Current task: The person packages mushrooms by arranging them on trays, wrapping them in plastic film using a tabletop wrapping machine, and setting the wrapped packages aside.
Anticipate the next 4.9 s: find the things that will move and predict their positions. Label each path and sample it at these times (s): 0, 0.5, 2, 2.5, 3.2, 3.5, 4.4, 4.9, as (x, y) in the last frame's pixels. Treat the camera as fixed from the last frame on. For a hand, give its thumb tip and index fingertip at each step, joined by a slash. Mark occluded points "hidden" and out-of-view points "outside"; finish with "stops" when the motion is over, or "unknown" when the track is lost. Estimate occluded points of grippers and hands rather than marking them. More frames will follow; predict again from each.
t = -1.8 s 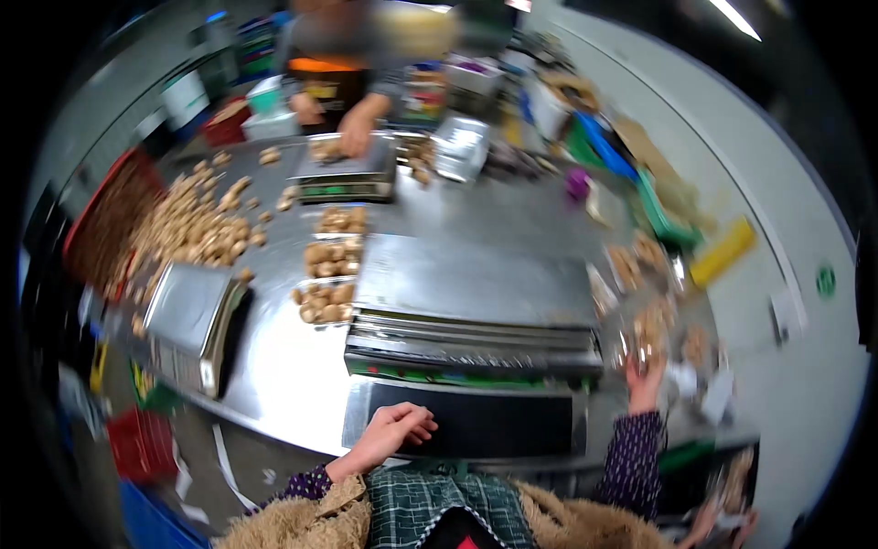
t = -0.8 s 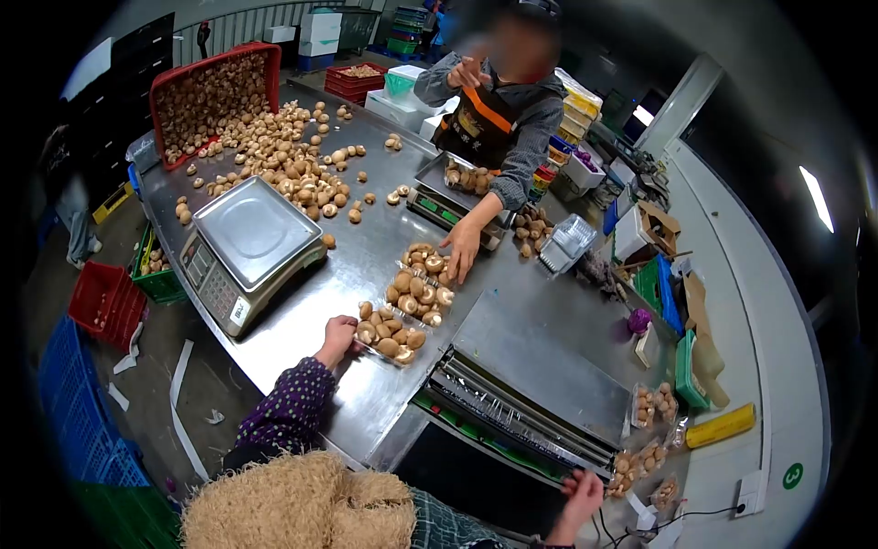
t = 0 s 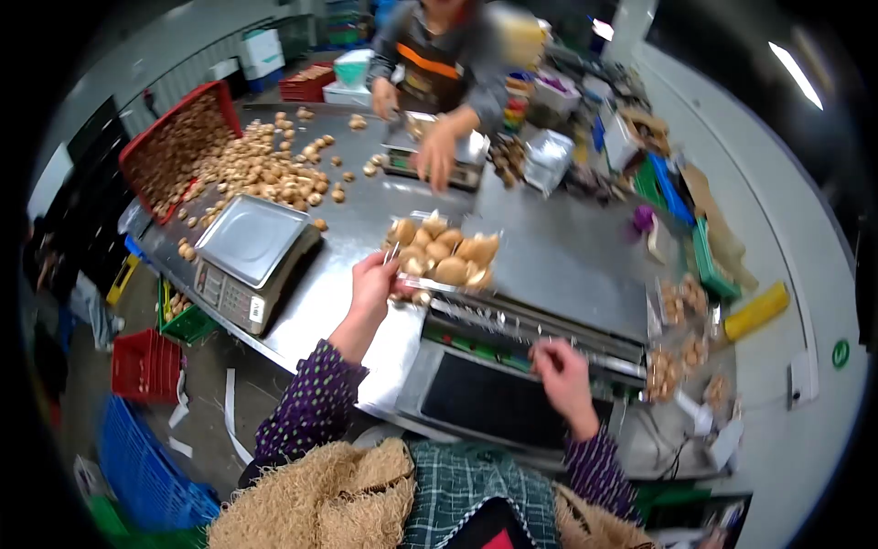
clear tray of mushrooms: (443, 254) (544, 276) (545, 282) (548, 284) (550, 287) (549, 284) (549, 284) (554, 308)
clear plastic film sheet: hidden hidden hidden hidden hidden (546, 333) (558, 263) (557, 300)
left hand: (394, 262)/(401, 257) (510, 266)/(506, 258) (535, 265)/(537, 250) (545, 288)/(546, 266) (551, 287)/(549, 255) (487, 291)/(466, 286) (540, 210)/(539, 221) (541, 279)/(528, 293)
right hand: (540, 353)/(538, 351) (576, 273)/(584, 270) (560, 254)/(559, 249) (560, 256)/(558, 258) (571, 264)/(570, 263) (625, 322)/(627, 329) (614, 247)/(604, 250) (593, 290)/(588, 296)

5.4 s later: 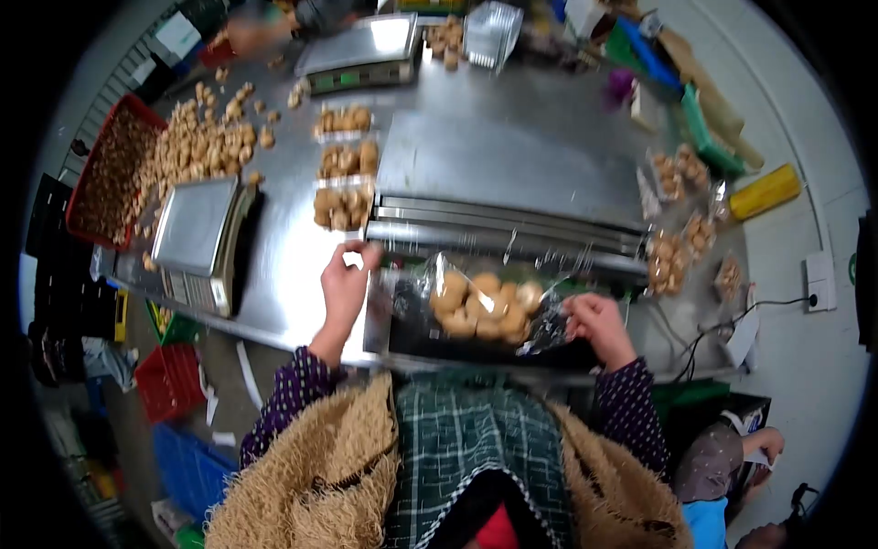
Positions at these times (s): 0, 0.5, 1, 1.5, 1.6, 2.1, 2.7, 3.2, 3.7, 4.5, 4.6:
clear tray of mushrooms: (484, 306) (487, 307) (457, 391) (476, 419) (478, 423) (678, 339) (652, 325) stops
clear tray of mushrooms: (342, 207) (342, 207) (342, 207) (342, 207) (342, 207) (342, 207) (318, 222) (406, 140) (502, 160) (486, 162) (486, 161)
clear plastic film sheet: (480, 298) (479, 302) (457, 388) (476, 416) (479, 419) (679, 338) (641, 340) hidden hidden hidden hidden
left hand: (385, 257)/(376, 255) (369, 269)/(375, 288) (432, 396)/(428, 393) (505, 408)/(536, 411) (485, 409)/(519, 410) (315, 242)/(325, 245) (283, 242)/(289, 241) (346, 162)/(356, 161) (477, 166)/(475, 138) (453, 101)/(446, 96) (446, 95)/(438, 91)
right hand: (572, 305)/(565, 312) (572, 294)/(564, 302) (505, 380)/(506, 388) (518, 368)/(504, 370) (531, 370)/(511, 369) (695, 363)/(675, 346) (682, 323)/(691, 322) (462, 144)/(463, 111) (547, 144)/(540, 139) (516, 150)/(510, 146) (519, 141)/(513, 137)

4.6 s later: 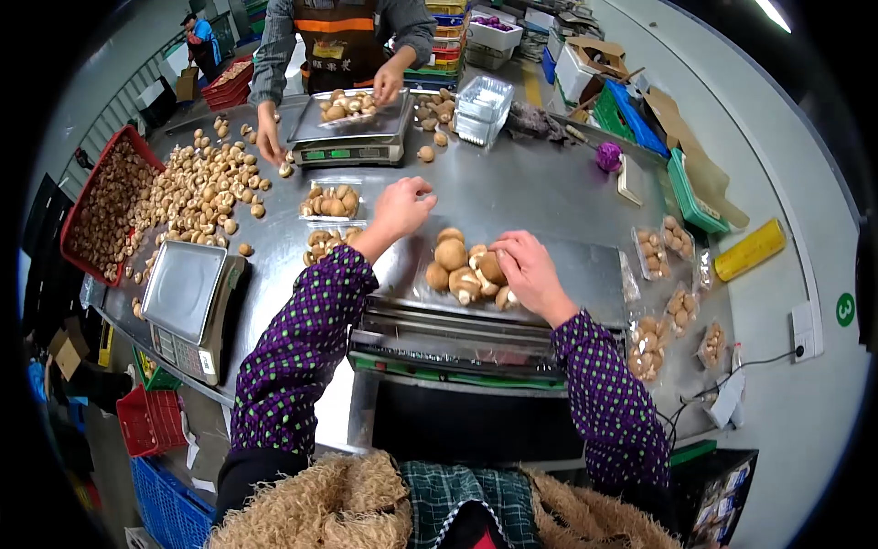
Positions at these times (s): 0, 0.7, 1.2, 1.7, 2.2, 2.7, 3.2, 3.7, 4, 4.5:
single brown mushroom: hidden hidden (430, 123) (430, 123) (483, 204) (456, 237) hidden hidden hidden hidden
left hand: (432, 196)/(425, 190) (422, 138)/(421, 129) (421, 139)/(420, 134) (427, 138)/(429, 134) (486, 186)/(486, 182) (458, 263)/(455, 248) (471, 293)/(479, 268) (482, 297)/(480, 294) (491, 305)/(489, 300) (479, 284)/(458, 230)
right hand: (503, 256)/(497, 250) (539, 240)/(537, 222) (537, 231)/(537, 224) (535, 234)/(537, 224) (541, 235)/(540, 226) (483, 263)/(480, 254) (511, 296)/(525, 293) (517, 286)/(522, 282) (513, 288)/(522, 283) outside

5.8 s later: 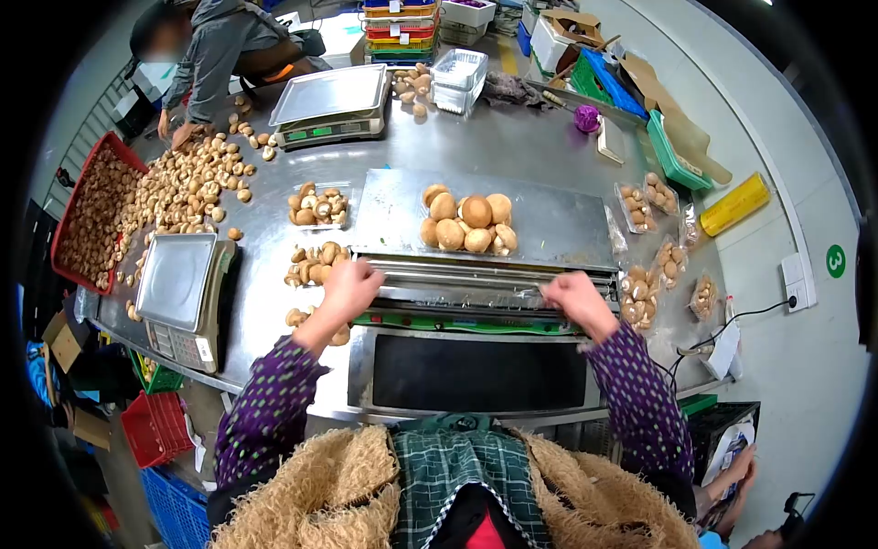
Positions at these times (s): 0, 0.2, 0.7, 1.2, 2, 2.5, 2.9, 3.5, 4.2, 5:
clear tray of mushrooms: (468, 222) (468, 222) (470, 224) (465, 393) (449, 363) (473, 437) (457, 466) (675, 315) (643, 307) (643, 307)
clear tray of mushrooms: (316, 325) (316, 325) (316, 325) (316, 325) (316, 325) (316, 325) (316, 325) (316, 325) (273, 322) (479, 230)
clear plastic film sheet: (464, 294) (466, 299) (470, 228) (465, 388) (442, 359) (474, 436) (454, 461) (676, 314) (637, 343) hidden
left hand: (379, 281)/(367, 293) (351, 283)/(344, 306) (432, 183)/(435, 192) (427, 369)/(425, 369) (332, 352)/(339, 371) (451, 426)/(442, 416) (497, 439)/(512, 434) (285, 341)/(286, 342) (236, 340)/(243, 337) (442, 222)/(437, 207)
right hand: (548, 293)/(557, 308) (586, 293)/(592, 314) (510, 188)/(499, 193) (504, 367)/(504, 361) (543, 347)/(538, 357) (480, 427)/(481, 432) (514, 408)/(493, 417) (692, 342)/(673, 327) (667, 345)/(668, 336) (503, 241)/(506, 209)

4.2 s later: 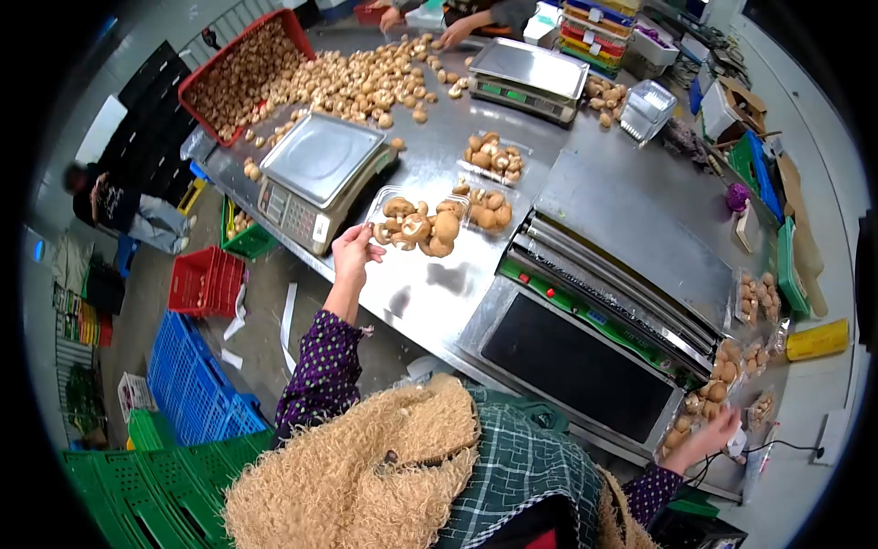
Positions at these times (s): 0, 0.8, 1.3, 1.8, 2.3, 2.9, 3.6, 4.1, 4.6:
clear tray of mushrooms: (418, 225) (637, 231) (650, 241) (644, 241) (644, 239) (645, 238) (647, 238) (581, 355) (587, 343)
clear plastic film sheet: hidden hidden hidden hidden hidden (626, 294) (650, 230) (588, 351) (586, 338)
left hand: (371, 225)/(377, 226) (611, 209)/(610, 196) (635, 229)/(637, 222) (640, 242)/(644, 223) (636, 232)/(646, 208) (546, 253)/(532, 263) (626, 193)/(620, 203) (544, 306)/(538, 307) (508, 282)/(505, 299)
right hand: (731, 408)/(733, 403) (654, 248)/(667, 222) (652, 262)/(650, 256) (661, 239)/(662, 227) (660, 250)/(672, 225) (685, 332)/(685, 353) (683, 226)/(674, 227) (650, 359)/(639, 365) (644, 359)/(640, 360)

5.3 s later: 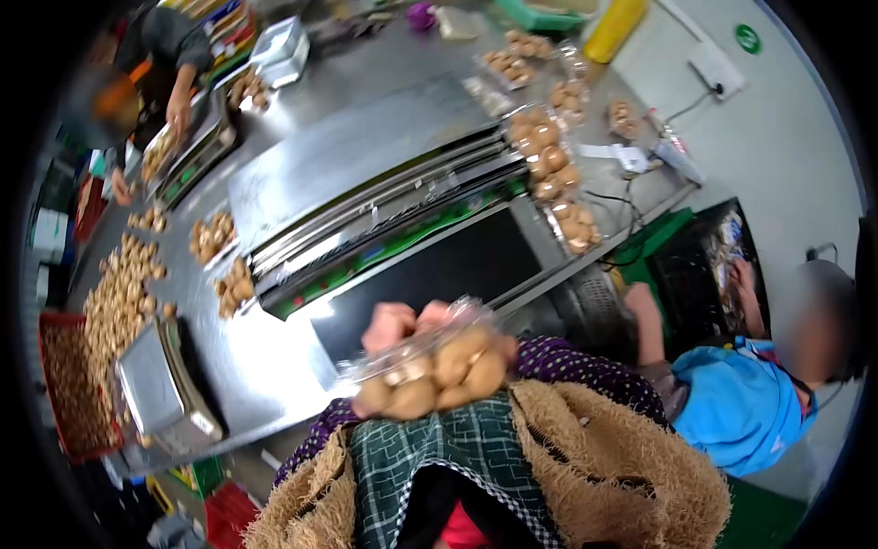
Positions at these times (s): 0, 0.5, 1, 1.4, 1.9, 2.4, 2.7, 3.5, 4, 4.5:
clear tray of mushrooms: (429, 371) (418, 353) (528, 96) (508, 93) stops
clear tray of mushrooms: (160, 151) (160, 151) (160, 151) (301, 171) (322, 176) (315, 177) (308, 179) (303, 172) stops
clear plastic film sheet: (429, 368) (417, 356) (521, 94) (478, 81) hidden hidden hidden hidden hidden hidden
left hand: (421, 330)/(418, 296) (358, 309)/(403, 314) (233, 242)/(230, 235) (231, 202)/(234, 185) (278, 166)/(267, 152) (259, 164)/(256, 161) (293, 189)/(266, 149) (316, 185)/(273, 152) (247, 248)/(231, 249) (268, 258)/(254, 281)
right hand: (432, 350)/(423, 346) (461, 312)/(444, 295) (546, 78)/(562, 79) (298, 129)/(277, 113) (327, 149)/(326, 140) (284, 160)/(281, 146) (288, 159)/(283, 150) (299, 152)/(287, 146) (412, 141)/(428, 139) (418, 180)/(435, 183)

